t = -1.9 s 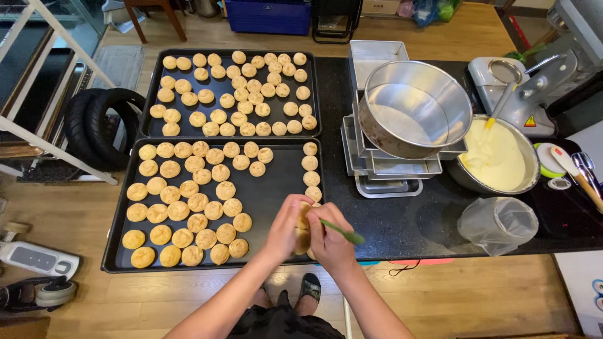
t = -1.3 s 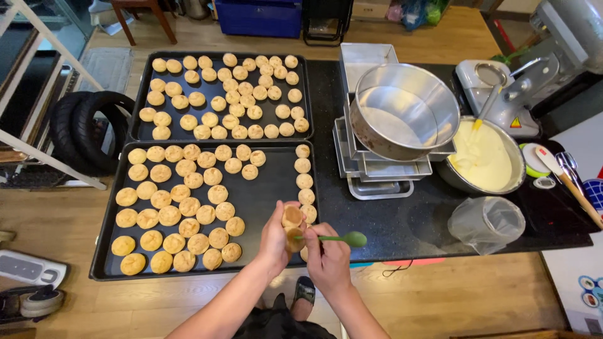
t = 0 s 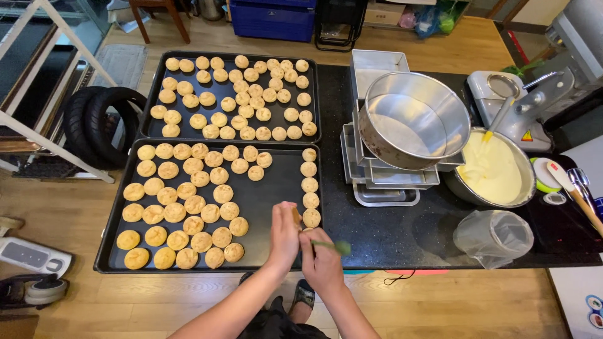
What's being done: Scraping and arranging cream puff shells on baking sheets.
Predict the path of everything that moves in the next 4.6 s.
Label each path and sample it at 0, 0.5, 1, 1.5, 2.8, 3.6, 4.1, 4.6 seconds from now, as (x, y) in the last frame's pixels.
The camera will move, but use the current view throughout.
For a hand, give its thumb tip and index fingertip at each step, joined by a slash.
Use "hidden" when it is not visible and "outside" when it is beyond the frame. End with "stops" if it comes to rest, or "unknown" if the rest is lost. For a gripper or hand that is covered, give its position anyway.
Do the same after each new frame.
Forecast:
green long-handled spoon: (327, 245) (326, 223) (359, 243) (359, 243) (357, 216) (354, 237) (377, 241) (351, 247)
cream puff shell: (296, 217) (298, 222) (295, 234) (292, 239) stops
cream puff shell: (238, 226) (238, 226) (238, 226) (238, 226) (281, 212) (300, 213) (296, 204) (305, 210)
cream puff shell: (234, 252) (234, 252) (234, 252) (234, 252) (279, 237) (296, 242) (292, 231) (297, 236)
left hand: (285, 206)/(297, 208) (286, 213)/(301, 216) (302, 235)/(290, 227) (275, 231)/(257, 217) (267, 203)/(283, 199) (285, 200)/(307, 198) (280, 191)/(299, 188) (290, 196)/(311, 194)
right hand: (302, 239)/(298, 242) (305, 233)/(301, 237) (341, 237)/(330, 242) (341, 237)/(330, 243) (332, 208)/(316, 216) (319, 215)/(304, 217) (345, 229)/(331, 235) (310, 235)/(303, 235)

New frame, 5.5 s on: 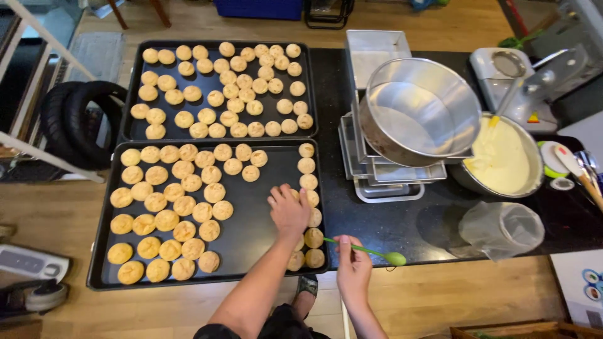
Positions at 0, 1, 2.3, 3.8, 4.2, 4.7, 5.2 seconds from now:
green long-handled spoon: (365, 250) (377, 229) (357, 255) (368, 244) (375, 212) (351, 245) (380, 229)
cream puff shell: (258, 158) (290, 189) (308, 213) (297, 173) stops
cream puff shell: (251, 173) (290, 210) (309, 236) (298, 188) stops
cream puff shell: (243, 152) (243, 152) (243, 152) hidden (292, 198) (311, 214) (300, 174)
cream puff shell: (233, 167) (233, 167) (233, 167) hidden (294, 223) (311, 245) hidden
left hand: (303, 191)/(287, 188) (277, 172)/(296, 179) (292, 196)/(315, 201) (272, 172)/(259, 157) (277, 179)/(302, 189) (298, 195)/(320, 205) (299, 164)/(291, 167)
right hand: (344, 240)/(332, 241) (351, 218)/(339, 220) (321, 241)/(311, 245) (344, 238)/(335, 242) (345, 201)/(334, 206) (315, 223)/(311, 222) (355, 213)/(341, 214)

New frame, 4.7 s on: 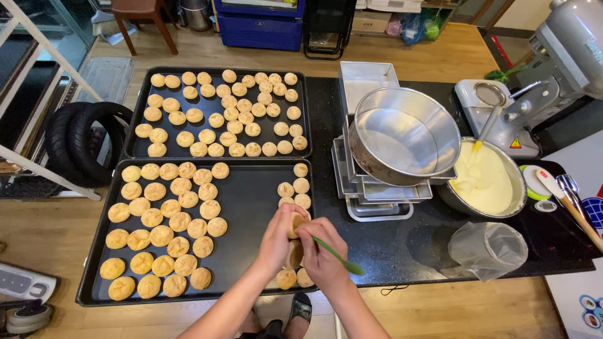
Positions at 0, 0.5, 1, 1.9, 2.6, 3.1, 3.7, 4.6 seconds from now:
green long-handled spoon: (333, 252) (363, 239) (374, 256) (345, 239) (334, 258) (324, 242) (335, 249) (329, 248)
cream puff shell: (296, 224) (289, 188) (289, 168) (285, 171) stops
cream puff shell: (295, 252) hidden hidden (284, 240) (281, 260) (271, 265) (263, 270) (267, 277)
cream puff shell: (217, 226) (217, 226) (217, 226) (217, 226) (217, 226) (217, 226) (217, 226) (242, 216)
left hand: (284, 207)/(306, 217) (288, 180)/(281, 182) (287, 165)/(276, 165) (269, 213)/(296, 233) (274, 230)/(295, 249) (291, 243)/(294, 271) (267, 261)/(253, 258) (257, 220)/(236, 207)
right hand: (299, 232)/(295, 231) (339, 224)/(326, 226) (350, 245)/(340, 247) (310, 235)/(301, 240) (296, 254)/(285, 261) (297, 252)/(296, 263) (317, 247)/(311, 250) (310, 248)/(305, 250)

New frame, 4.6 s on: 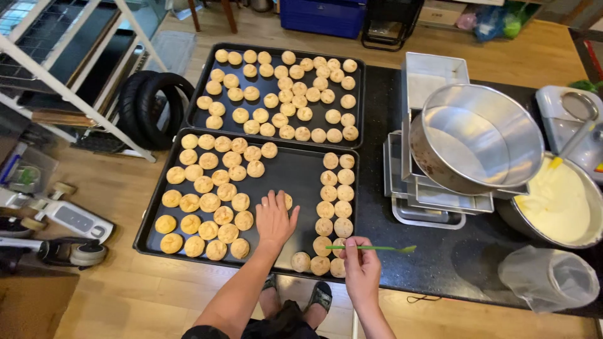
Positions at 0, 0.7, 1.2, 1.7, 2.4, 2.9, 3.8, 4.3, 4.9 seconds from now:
green long-handled spoon: (370, 248) (371, 235) (387, 242) (357, 277) (380, 255) (376, 246) (370, 230) (369, 258) (362, 241)
cream puff shell: (285, 201) (329, 232) (331, 228) (326, 224) (310, 224) stops
cream puff shell: hidden (322, 259) (325, 254) (321, 247) (310, 246) (303, 245) stops
cream puff shell: (240, 202) (240, 202) (240, 202) (240, 202) (240, 202) (274, 216) (335, 235) (326, 218) (318, 213)
cream puff shell: (243, 220) (243, 220) (243, 220) (243, 220) (243, 220) (269, 231) (330, 257) (321, 243) (317, 237)
left hand: (297, 207)/(279, 191) (317, 215)/(337, 220) (321, 211)/(338, 214) (312, 208)/(330, 209) (318, 220)/(304, 205) (284, 222)/(275, 203) (332, 218)/(349, 217) (313, 204)/(332, 204) (306, 200)/(319, 198)
right hand: (350, 243)/(344, 245) (340, 229)/(335, 233) (363, 232)/(354, 233) (330, 257)/(326, 257) (359, 250)/(351, 251) (354, 241)/(346, 243) (346, 225)/(337, 233) (334, 248)/(330, 250) (338, 234)/(328, 238)

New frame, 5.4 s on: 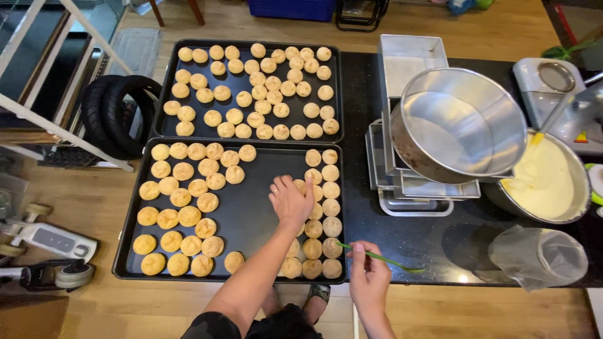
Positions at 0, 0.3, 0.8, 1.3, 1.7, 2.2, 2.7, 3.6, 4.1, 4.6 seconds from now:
green long-handled spoon: (380, 257) (382, 262) (375, 269) (385, 223) (372, 240) (380, 244) (360, 255) (367, 229) (372, 237) (355, 233)
cream puff shell: (247, 153) (247, 157) (267, 163) (305, 187) (316, 218) (324, 223) (320, 216) (315, 193) (297, 157) (291, 161)
cream puff shell: (229, 158) (227, 163) (259, 184) (303, 212) (315, 248) (322, 255) (317, 246) (315, 215) (302, 195) (291, 178)
cream puff shell: (235, 174) (234, 179) (234, 186) stops
left hand: (310, 179)/(291, 181) (259, 174)/(244, 152) (276, 165)/(259, 156) (290, 172)/(312, 175) (300, 201)/(327, 203) (309, 206)/(335, 209) (306, 204)/(331, 208) (307, 177)/(317, 184) (308, 156)/(284, 151) (240, 202)/(224, 175)
right hand: (356, 248)/(349, 247) (359, 253)/(352, 251) (351, 262)/(346, 262) (358, 212)/(345, 214) (333, 225)/(323, 233) (354, 229)/(338, 231) (328, 251)/(322, 253) (346, 221)/(337, 222) (348, 233)/(342, 233) (333, 230)/(327, 234)

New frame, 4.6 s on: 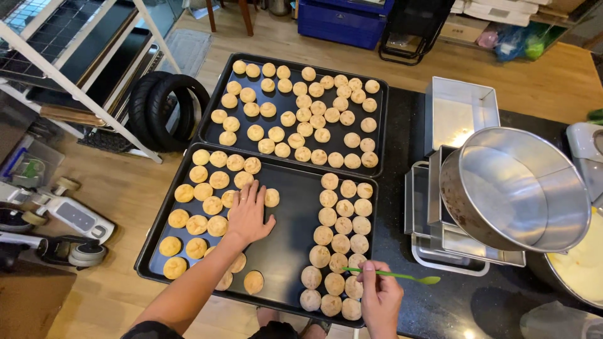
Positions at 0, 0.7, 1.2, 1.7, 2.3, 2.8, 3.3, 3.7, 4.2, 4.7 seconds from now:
green long-handled spoon: (391, 274) (384, 301) (324, 200) (324, 235) (343, 244) (356, 271) (314, 293) (360, 277) (376, 299) (332, 270)
cream puff shell: hidden (277, 184) (271, 206) (264, 237) (299, 261) (291, 242) (297, 244) (303, 209) (309, 177) (310, 181)
cream puff shell: hidden hidden hidden (261, 263) (293, 282) (289, 266) (295, 261) (300, 238) (305, 215) (309, 197)
cream puff shell: hidden hidden hidden (230, 201) (230, 201) (230, 201) (230, 201) (230, 201) (230, 201) (247, 202)
cream puff shell: hidden hidden hidden (237, 218) (237, 218) (237, 218) (237, 218) (237, 218) (237, 218) (251, 238)
left hand: (272, 215)/(261, 186) (281, 194)/(276, 171) (265, 196)/(265, 193) (249, 220)/(273, 221) (294, 245)/(313, 250) (280, 224)/(304, 233) (286, 228)/(306, 235) (300, 193)/(299, 198) (313, 174)/(298, 169) (262, 217)/(251, 195)
right hand: (369, 267)/(360, 269) (360, 290)/(352, 291) (307, 205)/(310, 211) (303, 225)/(288, 233) (310, 249)/(298, 259) (334, 261)/(323, 261) (292, 280)/(287, 280) (341, 265)/(331, 264) (354, 286)/(345, 286) (311, 265)/(304, 268)

